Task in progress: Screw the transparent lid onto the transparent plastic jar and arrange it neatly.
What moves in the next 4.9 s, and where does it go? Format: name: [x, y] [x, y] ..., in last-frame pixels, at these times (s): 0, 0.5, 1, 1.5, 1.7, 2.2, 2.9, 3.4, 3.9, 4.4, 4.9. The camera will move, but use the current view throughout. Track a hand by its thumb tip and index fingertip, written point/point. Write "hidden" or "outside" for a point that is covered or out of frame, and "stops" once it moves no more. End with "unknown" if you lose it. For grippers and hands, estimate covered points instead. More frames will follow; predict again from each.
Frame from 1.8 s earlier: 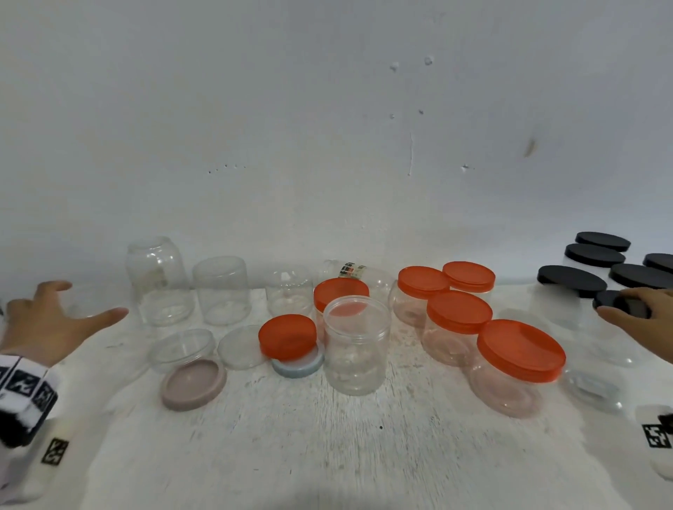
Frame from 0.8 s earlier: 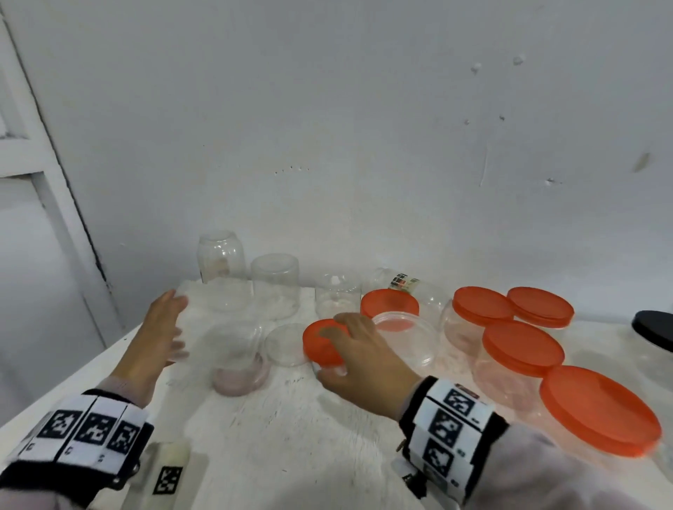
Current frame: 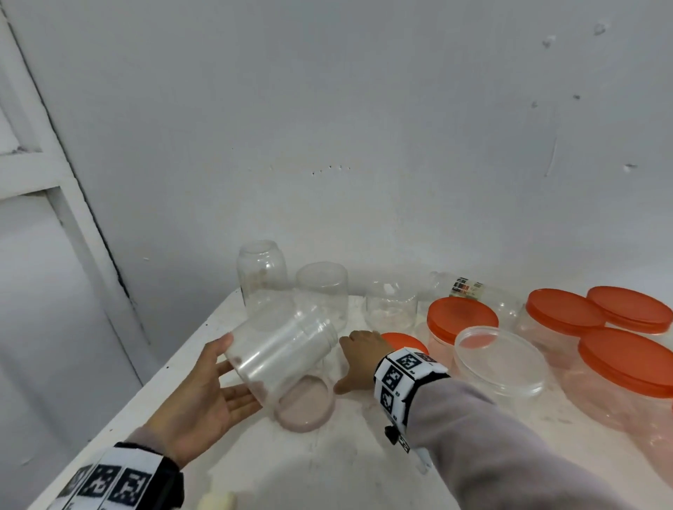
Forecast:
large wide clear plastic jar: [281, 348] [267, 348] [264, 363] [287, 402] [288, 403] [284, 410] [286, 408] [286, 409] stops
large transparent lid: [343, 364] [342, 358] [357, 317] [347, 311] [336, 319] [294, 354] [290, 366] [291, 367] stops
left hand: [234, 339]/[259, 355] [234, 377]/[245, 371] [235, 405]/[250, 370] [265, 461]/[274, 384] [274, 462]/[277, 377] [282, 449]/[299, 361] [292, 439]/[291, 355] [293, 436]/[290, 357] [291, 437]/[289, 360] [292, 436]/[286, 362] [289, 442]/[291, 347]
right hand: [332, 387]/[344, 347] [336, 387]/[349, 339] [345, 351]/[355, 284] [324, 331]/[345, 277] [312, 340]/[321, 283] [280, 390]/[266, 317] [258, 408]/[265, 340] [256, 402]/[264, 341] [256, 404]/[262, 340] [263, 410]/[255, 342] [247, 400]/[260, 340]

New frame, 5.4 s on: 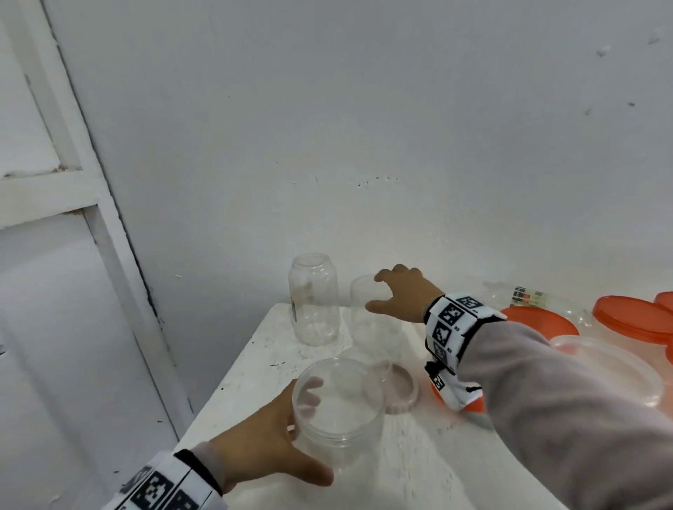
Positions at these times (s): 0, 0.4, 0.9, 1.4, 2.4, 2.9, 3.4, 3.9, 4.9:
large wide clear plastic jar: [339, 433] [287, 389] [289, 366] [281, 368] stops
large transparent lid: [338, 399] [283, 357] [283, 334] [277, 339] stops
medium clear plastic jar: [374, 313] [371, 304] [385, 302] [448, 312] [457, 400] [432, 430] [413, 411] [417, 429] [414, 436]
medium transparent lid: [361, 364] [361, 364] [361, 364] [364, 363] [358, 348] [370, 340] [376, 340] [408, 368] [403, 379]
left hand: [332, 480]/[325, 379] [291, 422]/[271, 349] [309, 368]/[275, 292] [394, 375]/[359, 331] [374, 330]/[348, 332] [388, 322]/[357, 314] [400, 335]/[359, 308] [428, 388]/[383, 320] [410, 443]/[393, 365]
right hand: [365, 305]/[375, 277] [359, 307]/[383, 270] [373, 319]/[403, 270] [428, 353]/[436, 269] [459, 442]/[457, 344] [432, 438]/[453, 403] [412, 455]/[424, 369] [410, 465]/[411, 373] [398, 418]/[385, 332]

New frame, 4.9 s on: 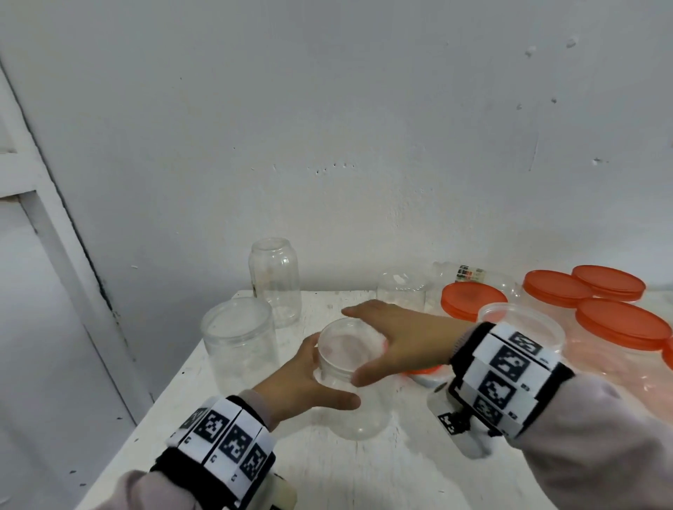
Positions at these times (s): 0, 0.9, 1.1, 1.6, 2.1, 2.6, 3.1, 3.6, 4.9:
medium clear plastic jar: [354, 387] [358, 388] [358, 387] [357, 387] [356, 386] [355, 387] [357, 385] [347, 347] [354, 294]
medium transparent lid: [352, 345] [356, 348] [356, 346] [356, 347] [355, 347] [354, 348] [358, 351] [344, 314] [353, 274]
short rounded clear jar: [402, 290] [402, 290] [402, 290] [402, 290] [402, 290] [402, 290] [402, 290] [394, 284] [416, 275]
left hand: [360, 402]/[346, 336] [363, 398]/[341, 337] [363, 399]/[341, 339] [362, 399]/[342, 338] [362, 398]/[342, 338] [365, 397]/[340, 336] [363, 400]/[341, 336] [352, 361]/[331, 308] [369, 353]/[338, 323]
right hand: [348, 379]/[338, 306] [340, 385]/[323, 322] [328, 370]/[349, 324] [323, 370]/[342, 324] [327, 375]/[334, 324] [335, 380]/[330, 317] [356, 295]/[365, 291] [377, 288]/[404, 269] [389, 300]/[431, 238]

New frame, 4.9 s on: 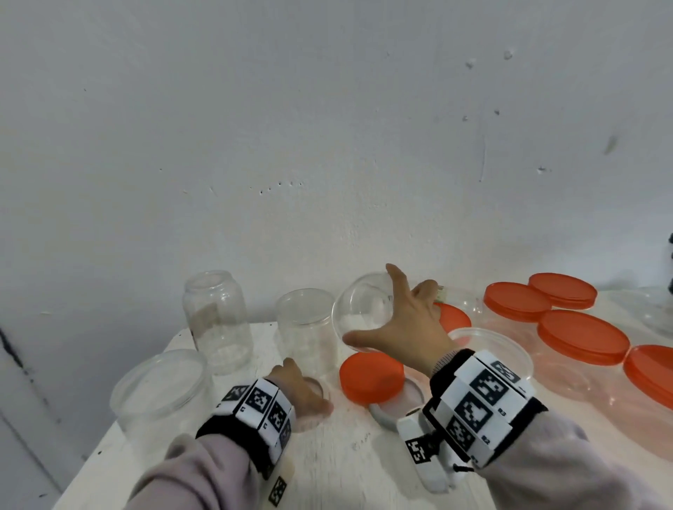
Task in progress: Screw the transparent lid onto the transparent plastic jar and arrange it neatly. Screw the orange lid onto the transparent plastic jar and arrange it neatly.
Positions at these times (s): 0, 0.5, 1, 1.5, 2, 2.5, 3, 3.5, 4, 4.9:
short rounded clear jar: [370, 312] [371, 345] [336, 402] [380, 440] [419, 459] [423, 458] [370, 455] [363, 461] stops
orange lid: [371, 376] [371, 376] [371, 376] [371, 376] [385, 378] [386, 363] [367, 386] [369, 428] [360, 430] [359, 429]
pale pink lid: [307, 404] [291, 407] [272, 392] [278, 447] [276, 445] [273, 442] stops
left hand: [329, 397]/[293, 363] [314, 389]/[293, 385] [290, 357]/[253, 404] [301, 450]/[265, 407] [384, 383]/[347, 346] [400, 370]/[353, 344] [371, 414]/[342, 339] [384, 467]/[344, 355] [363, 487]/[338, 390] [364, 483]/[338, 395]
right hand: [344, 340]/[386, 264] [356, 374]/[385, 296] [332, 433]/[360, 359] [384, 492]/[399, 387] outside/[431, 403] outside/[429, 398] [392, 492]/[384, 398] [378, 489]/[375, 393] [357, 457]/[335, 359] [325, 468]/[338, 377]

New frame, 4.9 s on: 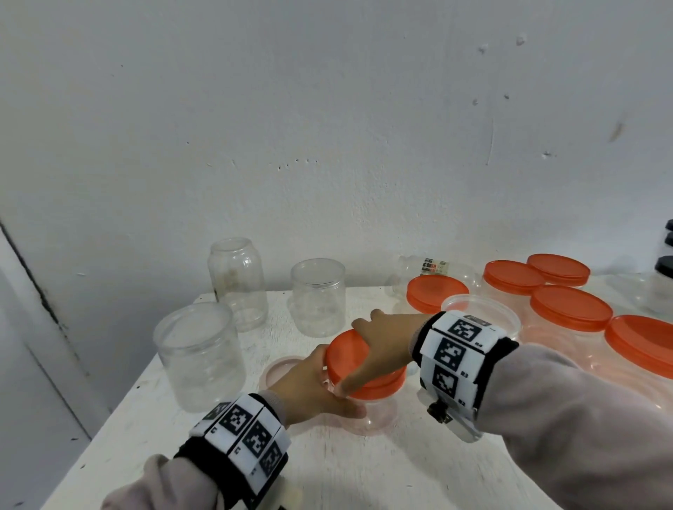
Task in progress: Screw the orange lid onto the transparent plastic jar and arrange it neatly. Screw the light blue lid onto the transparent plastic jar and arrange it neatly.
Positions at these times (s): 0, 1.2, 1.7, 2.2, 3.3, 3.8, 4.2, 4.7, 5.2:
short rounded clear jar: [365, 400] [364, 402] [367, 399] [382, 372] [383, 308] stops
orange lid: [365, 363] [362, 364] [368, 365] [378, 346] [378, 280] [371, 285] stops
tall clear jar with label: [436, 272] [436, 272] [436, 272] [436, 272] [440, 257] [468, 238] [484, 240] [451, 247] [391, 300]
light blue lid: [404, 354] [404, 354] [404, 354] [404, 354] [404, 354] [404, 354] [409, 351] [392, 361] [319, 296]
left hand: [367, 413]/[346, 346] [366, 419]/[348, 348] [362, 425]/[345, 332] [389, 387]/[355, 305] [398, 299]/[356, 260] [407, 324]/[363, 282] [429, 378]/[392, 336] [405, 378]/[375, 357] [333, 289]/[300, 287]
right hand: [335, 395]/[347, 331] [337, 394]/[344, 331] [424, 314]/[410, 284] [459, 272]/[455, 250] [455, 276]/[458, 247] [477, 267]/[491, 232] [489, 273]/[505, 240] [452, 269]/[470, 256] [388, 349]/[393, 297]

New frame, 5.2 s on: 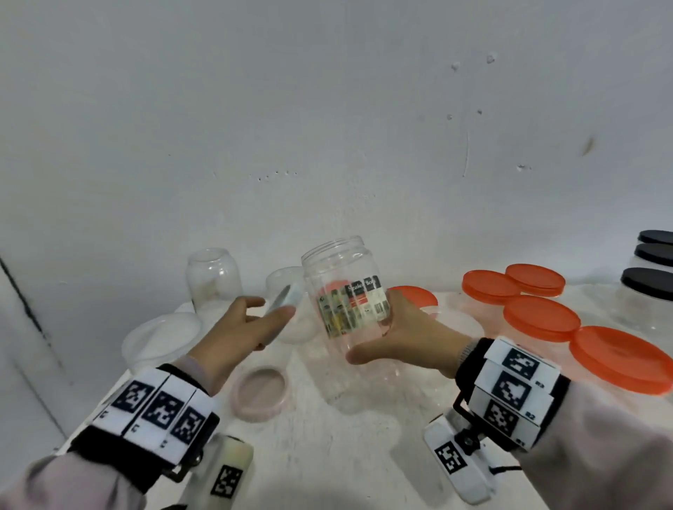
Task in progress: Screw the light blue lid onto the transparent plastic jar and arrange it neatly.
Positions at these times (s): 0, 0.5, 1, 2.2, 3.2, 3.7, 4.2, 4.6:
tall clear jar with label: [352, 312] [320, 363] [326, 374] [327, 383] stops
light blue lid: [282, 308] [263, 297] [279, 301] [329, 326] [324, 331] stops
left hand: [296, 302]/[269, 298] [273, 296]/[249, 283] [297, 310]/[272, 273] [332, 391]/[302, 309] [338, 403]/[322, 334] stops
right hand: [345, 361]/[359, 308] [319, 415]/[336, 349] [314, 393]/[338, 322] [337, 394]/[363, 306] [321, 364]/[292, 309] [314, 360]/[289, 307] [310, 356]/[290, 309] [315, 359]/[294, 302]

